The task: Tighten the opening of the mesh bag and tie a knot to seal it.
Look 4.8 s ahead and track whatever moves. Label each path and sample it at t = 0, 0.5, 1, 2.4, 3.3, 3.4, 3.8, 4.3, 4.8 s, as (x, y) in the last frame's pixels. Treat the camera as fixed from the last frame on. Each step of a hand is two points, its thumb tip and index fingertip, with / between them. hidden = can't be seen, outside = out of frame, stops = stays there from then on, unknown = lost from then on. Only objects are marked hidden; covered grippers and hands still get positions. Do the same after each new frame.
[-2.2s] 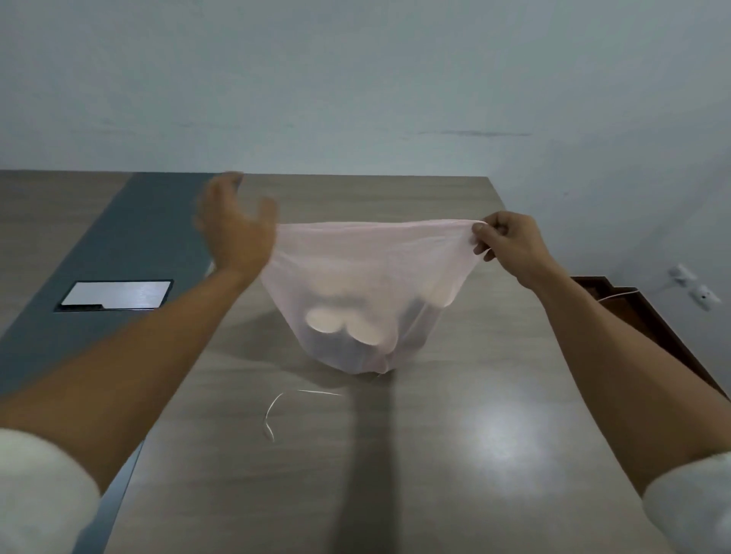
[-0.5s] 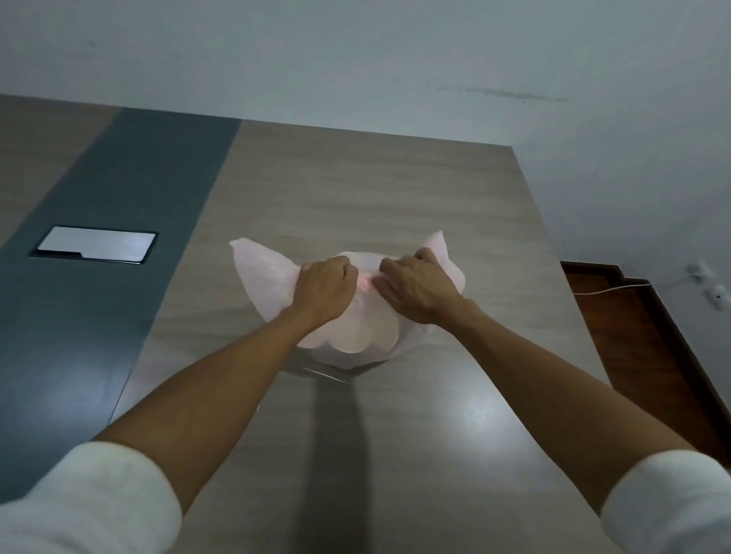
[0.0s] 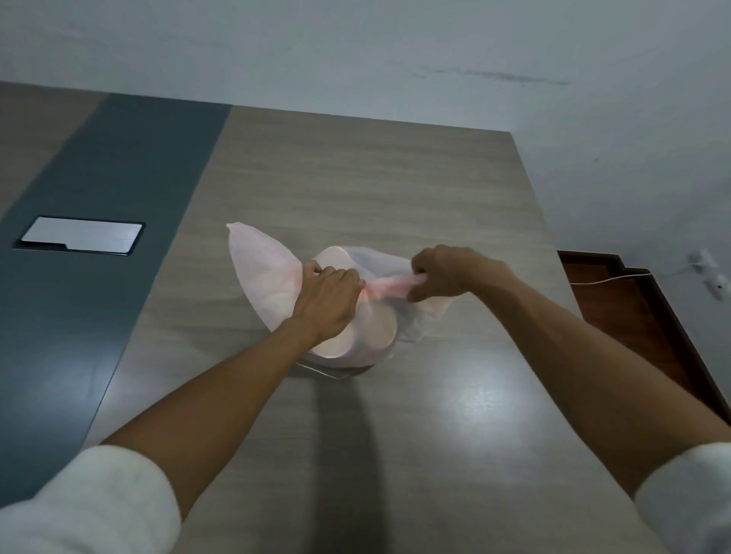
pink mesh bag of paper cups: (352, 308) (353, 310) (340, 307) (365, 309) (362, 332) (357, 336) (358, 333) (354, 333) (347, 315)
left hand: (343, 287)/(350, 296) (362, 291)/(360, 289) (313, 266)/(297, 276) (361, 239)/(372, 217) (367, 252)/(357, 248) (363, 251)/(343, 251) (377, 264)/(351, 263) (349, 257)/(331, 260) (347, 260)/(342, 267)
right hand: (405, 295)/(417, 279) (379, 265)/(389, 272) (362, 292)/(393, 269) (411, 238)/(400, 249) (364, 267)/(378, 236) (365, 271)/(371, 235) (385, 244)/(388, 259) (362, 285)/(366, 240) (362, 280)/(365, 277)

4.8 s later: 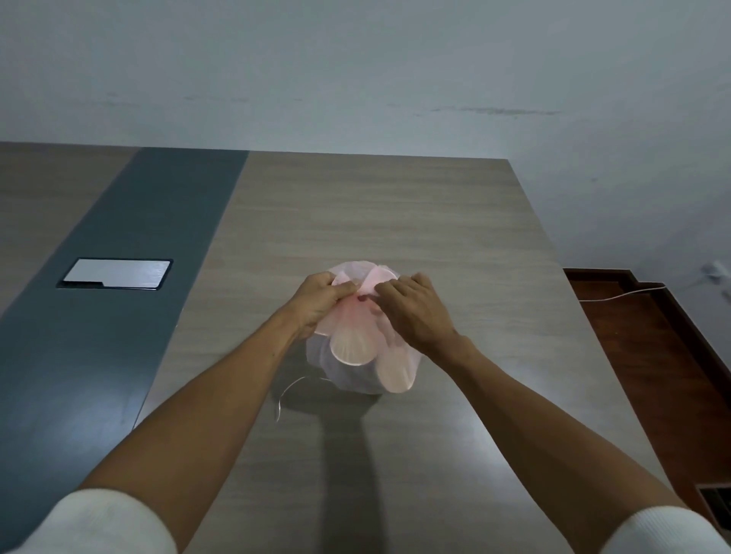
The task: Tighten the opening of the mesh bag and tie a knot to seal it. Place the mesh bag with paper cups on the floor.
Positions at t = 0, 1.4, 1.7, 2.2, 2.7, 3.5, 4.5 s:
pink mesh bag of paper cups: (363, 334) (360, 351) (354, 354) (354, 355) (356, 364) (367, 355) (458, 337)
left hand: (361, 283)/(356, 289) (369, 293)/(373, 294) (365, 294)/(371, 291) (360, 291)/(368, 296) (369, 311)/(380, 328) (302, 298)/(290, 298) (406, 299)/(406, 290)
right hand: (375, 301)/(378, 297) (380, 295)/(386, 281) (373, 305)/(380, 289) (372, 282)/(371, 291) (386, 280)/(381, 293) (407, 310)/(417, 325) (550, 357)/(541, 352)

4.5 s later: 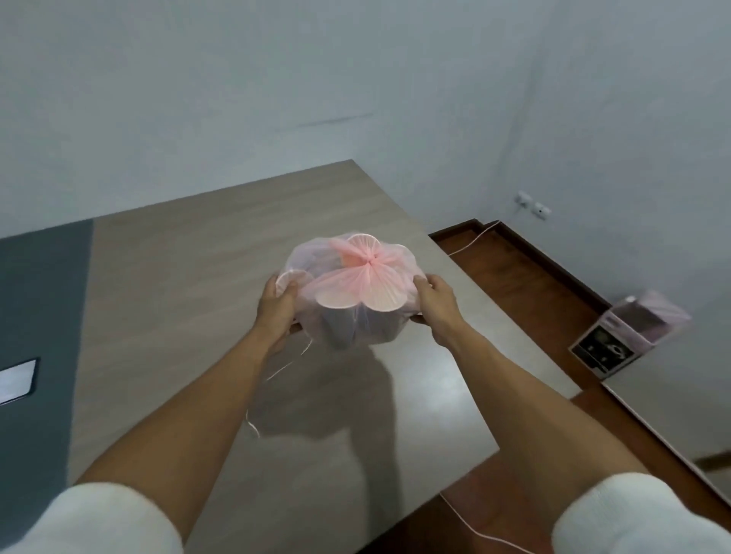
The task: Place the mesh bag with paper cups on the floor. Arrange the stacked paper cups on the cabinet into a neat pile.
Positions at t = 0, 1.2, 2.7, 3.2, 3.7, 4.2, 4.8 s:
pink mesh bag of paper cups: (354, 291) outside (611, 250) (574, 296) (578, 299) (604, 273) (604, 273)
left hand: (303, 278)/(300, 272) (681, 256)/(665, 245) (586, 240)/(589, 244) (541, 288)/(548, 291) (561, 295)/(557, 300) (604, 245)/(599, 246) (709, 195)/(701, 198)
right hand: (419, 277)/(415, 279) outside (644, 261)/(646, 260) (602, 308)/(605, 310) (593, 306)/(607, 311) (628, 266)/(624, 266) outside

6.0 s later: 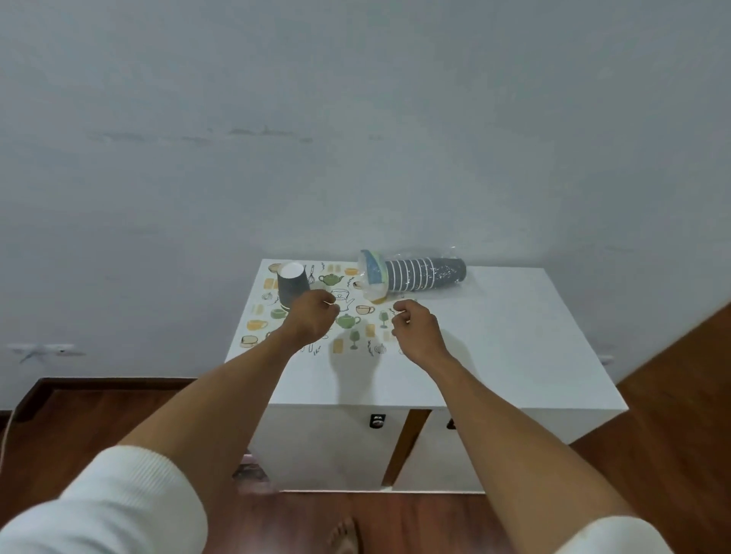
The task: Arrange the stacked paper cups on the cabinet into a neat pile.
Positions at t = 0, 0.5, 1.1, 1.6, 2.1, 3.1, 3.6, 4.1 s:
taller stack of gray paper cups: (402, 275) (402, 273) (400, 271) (401, 272) (379, 273) (389, 256) (394, 257) (349, 215)
shorter stack of gray paper cups: (445, 272) (442, 270) (427, 277) (431, 277) (421, 277) (412, 272) (415, 272) (401, 267)
clear plastic wrapper with blue label: (391, 274) (392, 274) (391, 270) (399, 270) (408, 273) (402, 264) (405, 266) (394, 260)
left hand: (335, 307)/(333, 302) (379, 266)/(359, 262) (374, 259)/(378, 256) (378, 259)/(380, 261) (371, 267)/(366, 260) (390, 277)/(384, 262) (394, 281)/(388, 252) (346, 244)/(333, 213)
right hand: (402, 318)/(394, 310) (437, 280)/(436, 265) (444, 285)/(430, 258) (462, 278)/(455, 272) (446, 284)/(440, 244) (412, 282)/(400, 251) (415, 284)/(404, 251) (397, 279)/(394, 246)

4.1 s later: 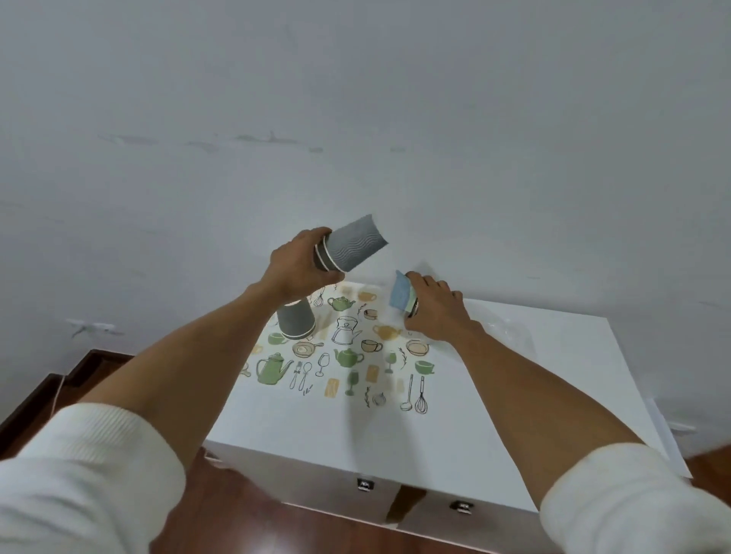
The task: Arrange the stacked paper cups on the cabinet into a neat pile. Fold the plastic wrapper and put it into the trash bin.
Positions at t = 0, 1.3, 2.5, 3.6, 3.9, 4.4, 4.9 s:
taller stack of gray paper cups: (343, 248) (293, 293) (294, 307) stops
shorter stack of gray paper cups: (416, 304) (371, 331) (357, 338) (270, 238) (281, 266) stops
clear plastic wrapper with blue label: (405, 297) (351, 327) (379, 337) (372, 308) (374, 311) (388, 301) (375, 303)
left hand: (343, 277)/(334, 238) (289, 307)/(261, 273) (352, 364)/(341, 319) (288, 269)/(256, 236) (294, 297)/(270, 270) (359, 317)/(343, 304) (356, 302)/(361, 294)
right hand: (407, 320)/(409, 278) (350, 358)/(378, 301) (391, 365)/(386, 304) (388, 315)/(388, 286) (387, 321)/(392, 291) (366, 287)/(393, 277) (392, 293)/(391, 290)

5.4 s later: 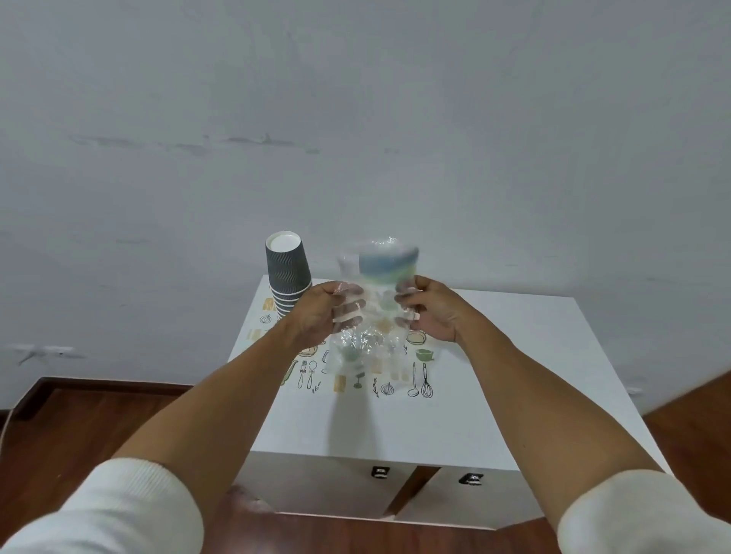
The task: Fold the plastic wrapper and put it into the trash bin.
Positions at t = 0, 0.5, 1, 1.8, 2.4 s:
clear plastic wrapper with blue label: (377, 303) (383, 317) (349, 345) (111, 373) (193, 436)
left hand: (350, 301)/(362, 293) (379, 315)/(364, 302) (345, 341)/(335, 341) (79, 396)/(81, 391) (176, 451)/(180, 458)
right hand: (396, 306)/(396, 291) (416, 307)/(406, 296) (362, 355)/(361, 340) (140, 379)/(146, 377) (210, 426)/(217, 423)

